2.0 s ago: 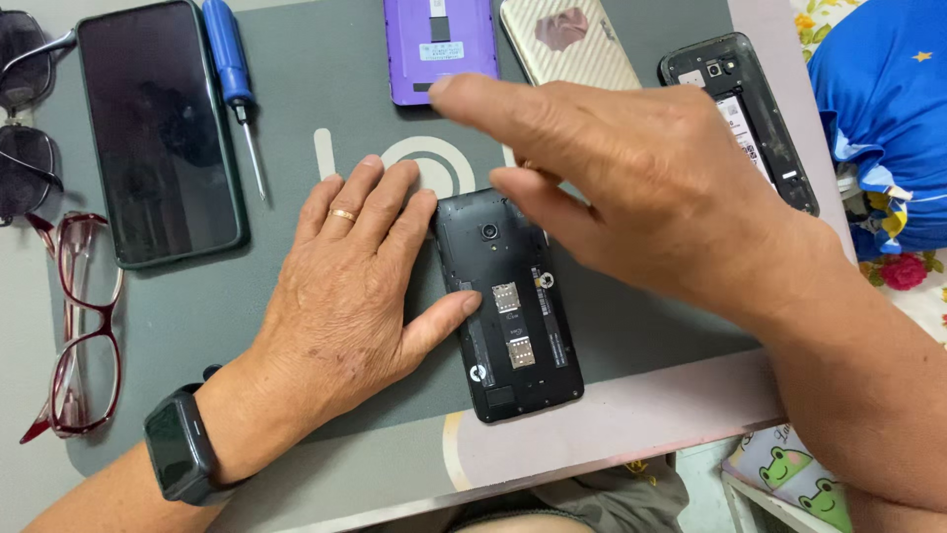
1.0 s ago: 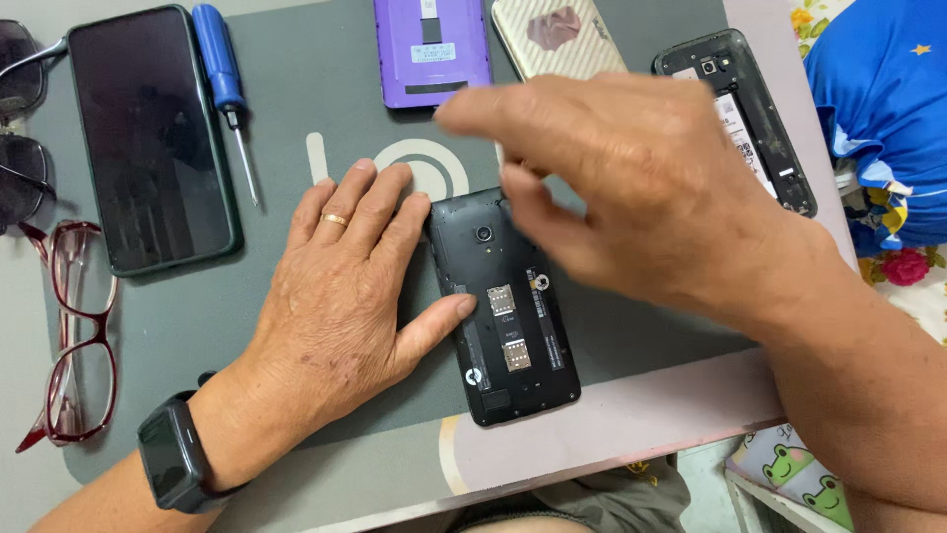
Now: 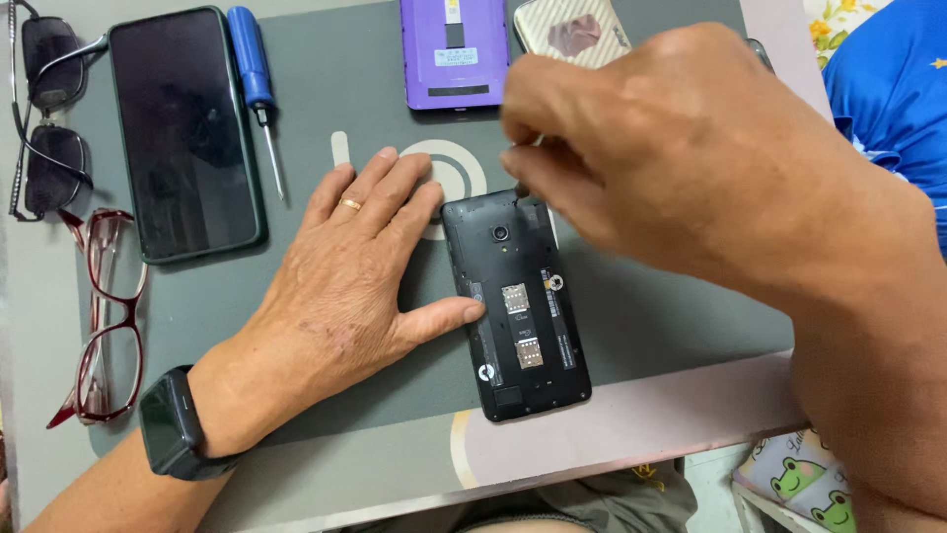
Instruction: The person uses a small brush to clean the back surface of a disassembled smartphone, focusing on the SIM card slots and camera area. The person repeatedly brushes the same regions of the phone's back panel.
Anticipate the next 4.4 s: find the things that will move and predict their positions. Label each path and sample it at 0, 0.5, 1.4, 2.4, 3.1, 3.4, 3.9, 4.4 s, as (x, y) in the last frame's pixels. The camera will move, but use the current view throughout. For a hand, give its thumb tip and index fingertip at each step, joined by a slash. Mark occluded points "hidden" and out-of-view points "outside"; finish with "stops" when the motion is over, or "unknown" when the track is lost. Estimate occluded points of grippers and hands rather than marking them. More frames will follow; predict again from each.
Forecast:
small gold screwdriver: (530, 178) (538, 146) (547, 151) (546, 164) (557, 157) stops
right hand: (535, 131)/(559, 133) (506, 137)/(470, 104) (524, 142)/(467, 109) (544, 155)/(466, 128) (503, 158)/(537, 173) (529, 156)/(493, 115) (528, 159)/(475, 135) (525, 166)/(482, 110)

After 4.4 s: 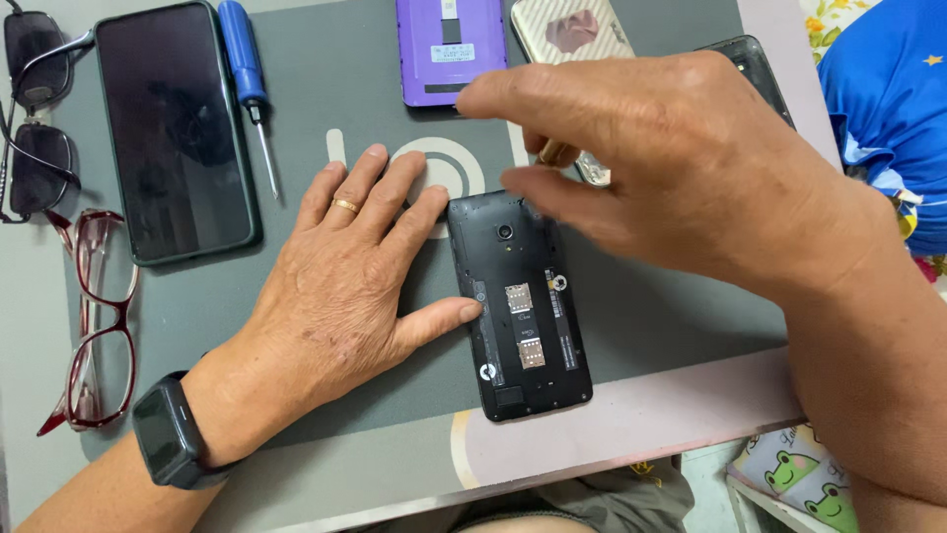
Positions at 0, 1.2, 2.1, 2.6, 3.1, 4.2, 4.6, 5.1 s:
small gold screwdriver: (550, 151) (557, 149) (546, 164) (554, 155) (545, 163) (533, 178) (545, 168) (552, 158)
right hand: (520, 163)/(476, 106) (528, 160)/(483, 111) (542, 154)/(460, 117) (521, 138)/(480, 115) (534, 136)/(474, 123) (545, 171)/(449, 145) (547, 168)/(454, 127) (517, 161)/(487, 121)

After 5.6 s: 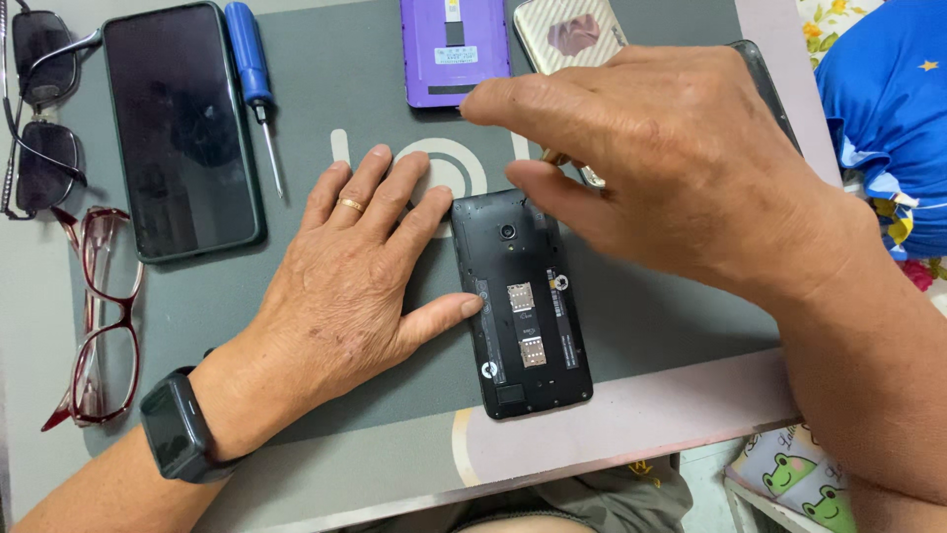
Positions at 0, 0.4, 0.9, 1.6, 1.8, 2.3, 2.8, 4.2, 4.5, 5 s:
small gold screwdriver: (553, 157) (547, 166) (562, 149) (559, 150) (555, 160) (554, 154) (546, 168) (495, 163) (493, 168) (450, 173)
left hand: (476, 305)/(442, 192) (477, 306)/(443, 192) (477, 303)/(443, 193) (476, 303)/(442, 192) (474, 305)/(443, 193) (476, 306)/(444, 193) (475, 305)/(443, 191) (479, 305)/(423, 185) stops
right hand: (524, 149)/(487, 115) (549, 161)/(459, 131) (540, 136)/(487, 113) (534, 149)/(487, 112) (555, 162)/(468, 120) (525, 158)/(484, 107) (545, 155)/(461, 131) (452, 162)/(423, 124) (448, 168)/(418, 127) (469, 185)/(356, 155)

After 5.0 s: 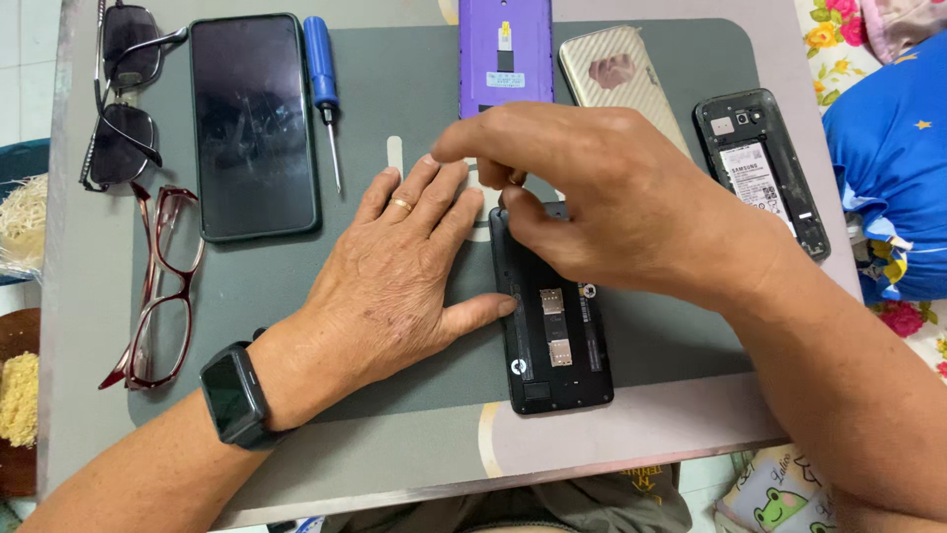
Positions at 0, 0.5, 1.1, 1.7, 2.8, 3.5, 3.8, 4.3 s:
small gold screwdriver: (516, 178) (536, 164) (537, 170) (532, 167) (519, 171) (518, 188) (522, 182) (527, 172)
right hand: (529, 191)/(440, 154) (502, 163)/(473, 134) (520, 167)/(465, 132) (515, 162)/(456, 128) (505, 167)/(454, 123) (521, 192)/(440, 142) (530, 191)/(450, 138) (501, 170)/(464, 115)

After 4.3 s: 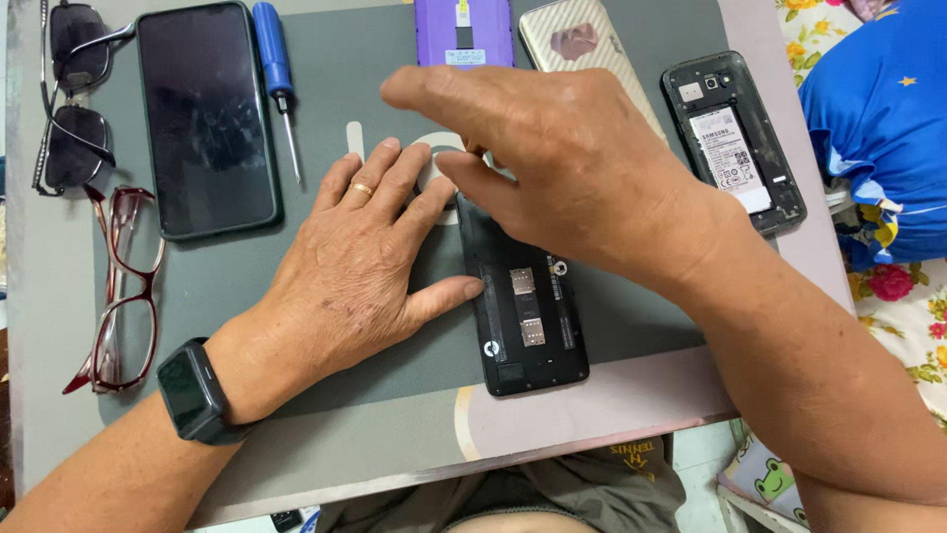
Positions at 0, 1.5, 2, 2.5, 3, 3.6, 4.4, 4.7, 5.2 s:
small gold screwdriver: (475, 148) (468, 163) (471, 157) (474, 152) (477, 154) (479, 150) (482, 145) (474, 147) (467, 174)
left hand: (476, 286)/(446, 174) (476, 288)/(452, 180) (476, 288)/(454, 167) (476, 288)/(449, 169) (473, 289)/(446, 178) (475, 291)/(445, 177) (438, 264)/(444, 189) (432, 255)/(447, 190) (433, 252)/(449, 194)
right hand: (452, 148)/(400, 91) (477, 167)/(376, 118) (462, 158)/(384, 130) (447, 160)/(399, 96) (426, 144)/(404, 97) (451, 147)/(398, 102) (435, 129)/(413, 91) (477, 138)/(391, 100) (494, 173)/(383, 158)

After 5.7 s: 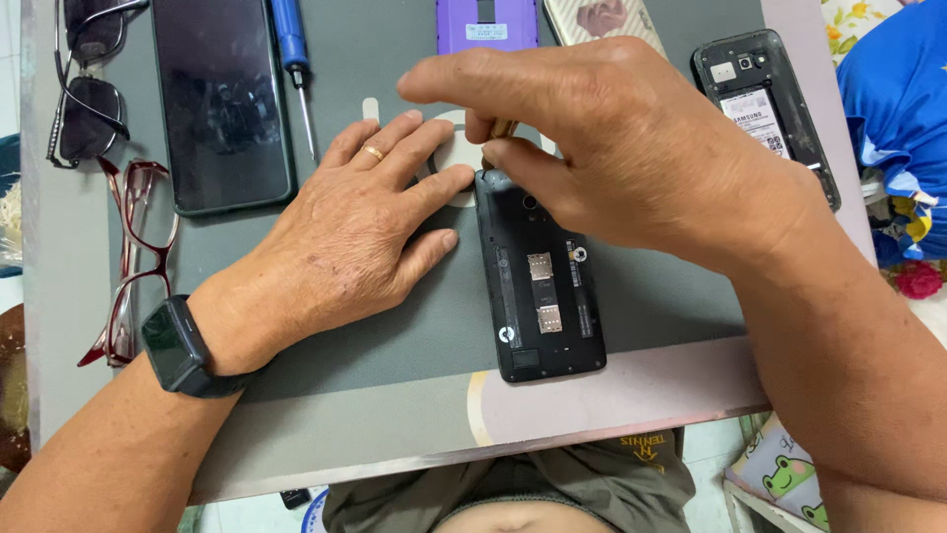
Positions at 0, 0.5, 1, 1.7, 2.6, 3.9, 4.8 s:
small gold screwdriver: (502, 132) (501, 131) (502, 130) (504, 132) (501, 128) (495, 238) (519, 219)
right hand: (495, 132)/(411, 85) (476, 135)/(419, 73) (478, 123)/(431, 78) (460, 129)/(435, 76) (485, 109)/(421, 74) (501, 185)/(461, 189) (525, 209)/(438, 195)

